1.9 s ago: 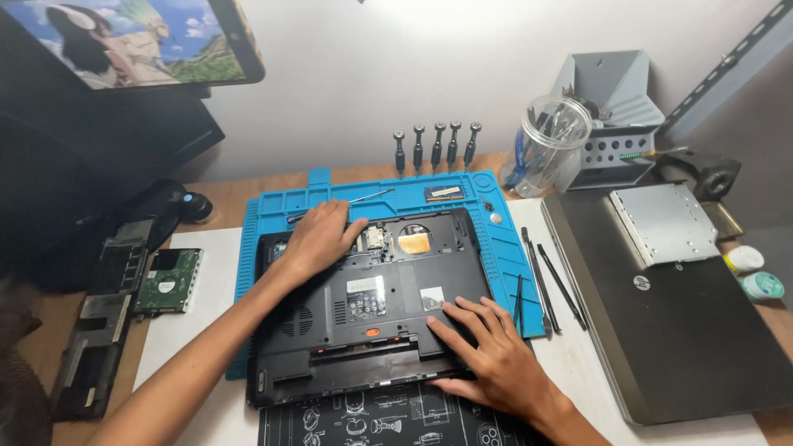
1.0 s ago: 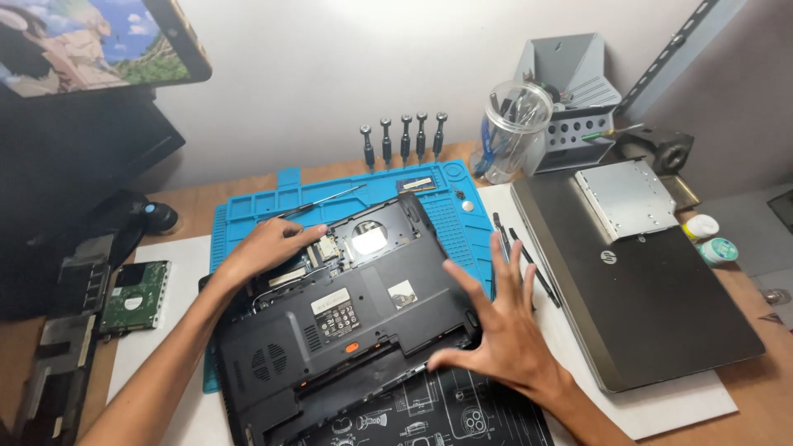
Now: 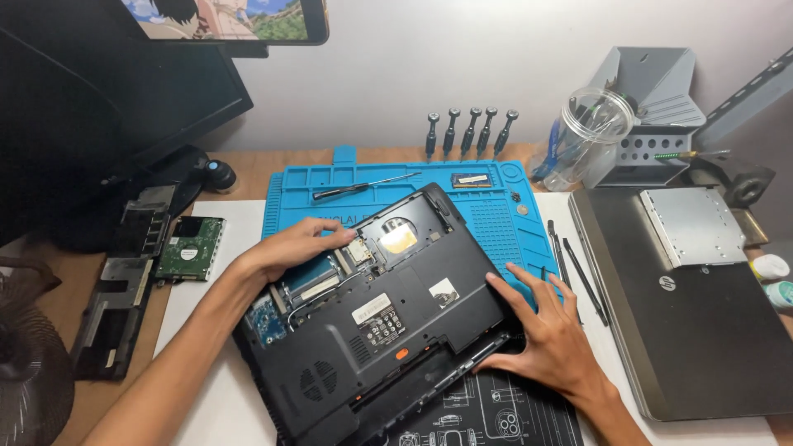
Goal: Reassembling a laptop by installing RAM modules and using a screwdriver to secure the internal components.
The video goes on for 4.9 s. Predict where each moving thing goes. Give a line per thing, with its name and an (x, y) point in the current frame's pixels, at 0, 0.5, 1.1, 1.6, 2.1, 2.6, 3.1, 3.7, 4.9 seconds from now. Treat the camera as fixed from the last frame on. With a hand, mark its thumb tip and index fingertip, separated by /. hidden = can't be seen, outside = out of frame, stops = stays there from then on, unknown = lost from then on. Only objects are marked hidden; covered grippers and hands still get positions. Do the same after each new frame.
black laptop: (377, 315) (371, 335) (388, 333) (416, 303) (394, 281) (391, 257) stops
left hand: (354, 232)/(355, 247) (325, 267)/(335, 278) (309, 291)/(324, 288) (378, 373)/(387, 375) (381, 345)/(402, 356) (381, 319)/(389, 330) (383, 332)/(409, 345) (378, 327)/(370, 310) (379, 326)/(376, 307)
right hand: (475, 371)/(492, 277) (499, 342)/(512, 284) (473, 323)/(510, 259) (403, 243)/(407, 206) (354, 230)/(361, 204) (352, 206)/(358, 183) (377, 224)/(371, 200) (405, 347)/(403, 313) (408, 341)/(404, 311)

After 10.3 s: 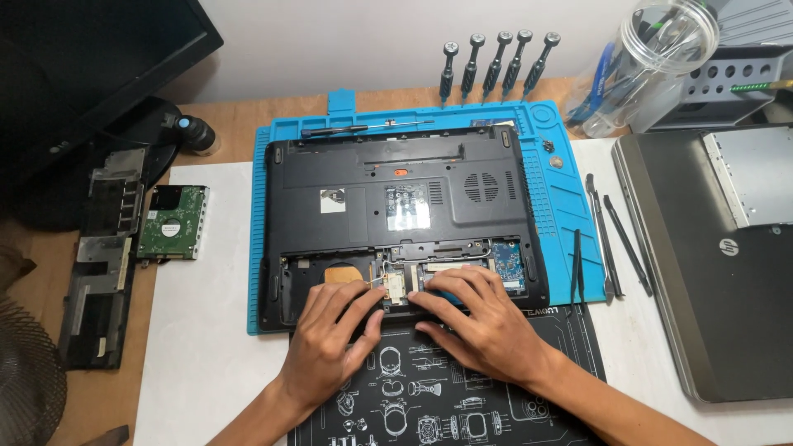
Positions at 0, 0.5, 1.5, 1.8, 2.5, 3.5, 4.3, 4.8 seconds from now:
left hand: (381, 313)/(383, 291) (380, 312)/(383, 291) (387, 313)/(389, 290) (388, 317)/(388, 291) (379, 315)/(384, 295) (364, 298)/(362, 278) (380, 313)/(382, 292) (381, 311)/(383, 292)
right hand: (419, 325)/(413, 295) (419, 325)/(413, 294) (416, 323)/(413, 294) (415, 323)/(413, 294) (416, 324)/(411, 294) (416, 322)/(414, 283) (386, 316)/(392, 267) (393, 311)/(396, 263)

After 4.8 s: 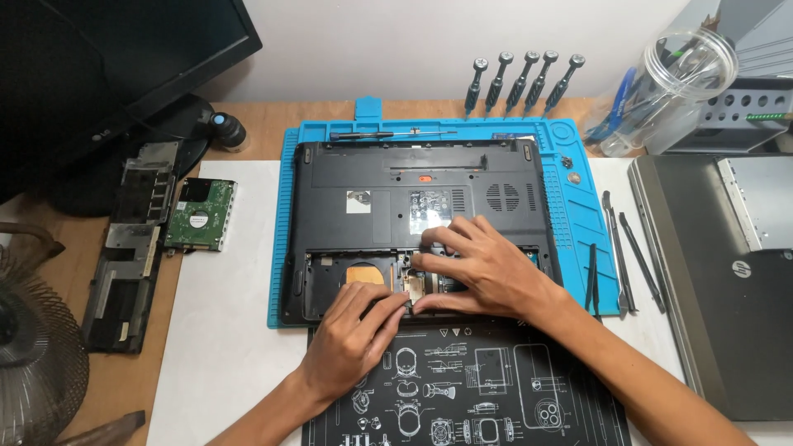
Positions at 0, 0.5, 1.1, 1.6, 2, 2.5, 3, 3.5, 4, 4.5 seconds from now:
left hand: (402, 311)/(406, 293) (393, 303)/(397, 289) (404, 298)/(402, 295) (407, 290)/(403, 286) (408, 287)/(399, 285) (404, 281)/(398, 283) (400, 280)/(396, 281) (403, 290)/(401, 283) (408, 298)/(403, 287) (405, 299)/(404, 284)
right hand: (414, 312)/(419, 265) (423, 301)/(418, 260) (423, 297)/(419, 270) (421, 296)/(424, 268) (422, 294)/(421, 273) (428, 281)/(422, 265) (411, 279)/(410, 270) (414, 271)/(421, 267) stops

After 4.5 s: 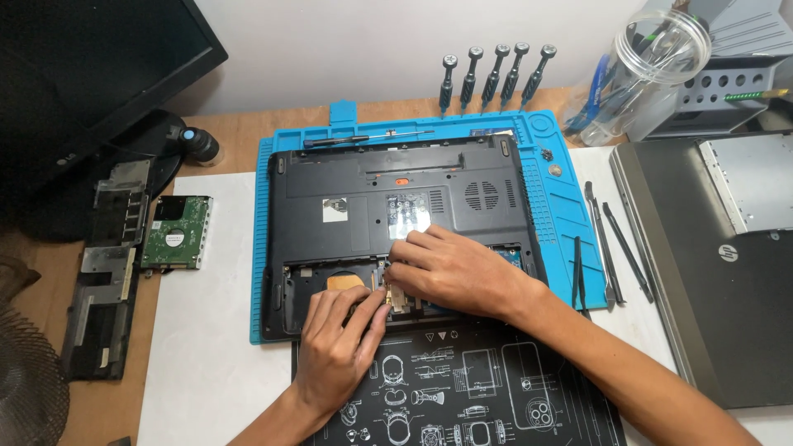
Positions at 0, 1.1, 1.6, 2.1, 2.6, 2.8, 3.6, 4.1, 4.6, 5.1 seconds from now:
left hand: (385, 307)/(383, 293) (382, 306)/(382, 290) (383, 307)/(384, 292) (387, 311)/(387, 288) (387, 310)/(388, 292) (389, 309)/(390, 292) (389, 317)/(391, 284) (388, 316)/(388, 286) (390, 320)/(389, 288) (309, 248)/(255, 209)
right hand: (397, 274)/(403, 274) (401, 274)/(401, 274) (403, 275)/(400, 273) (402, 256)/(408, 253) (395, 273)/(404, 263) (393, 273)/(405, 261) (420, 242)/(429, 236) (467, 217)/(505, 221) (551, 160)/(547, 160) (498, 178)/(529, 190)

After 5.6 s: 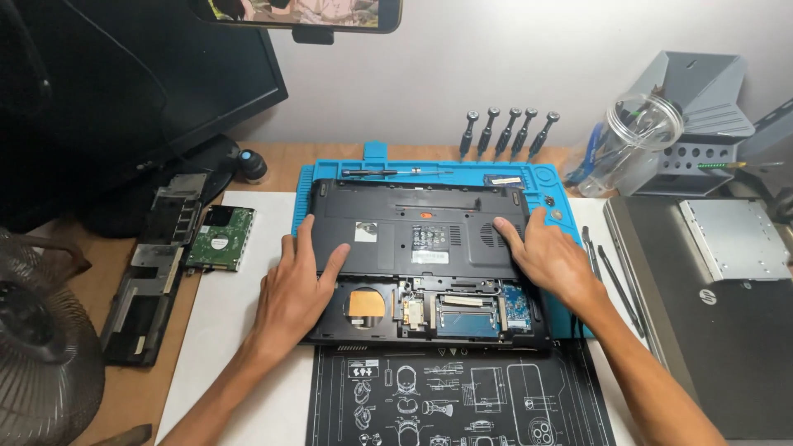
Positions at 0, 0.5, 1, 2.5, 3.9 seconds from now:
blue RAM module with a narrow label: (503, 181) (503, 181) (507, 183) (486, 229) (467, 329)
left hand: (341, 246)/(311, 222) (348, 261)/(315, 230) (345, 259)/(314, 228) (380, 238)/(374, 210) (392, 250)/(390, 218)
right hand: (500, 220)/(537, 221) (528, 177)/(519, 180) (494, 189)/(501, 184) (494, 228)/(493, 241) (487, 345)/(485, 336)

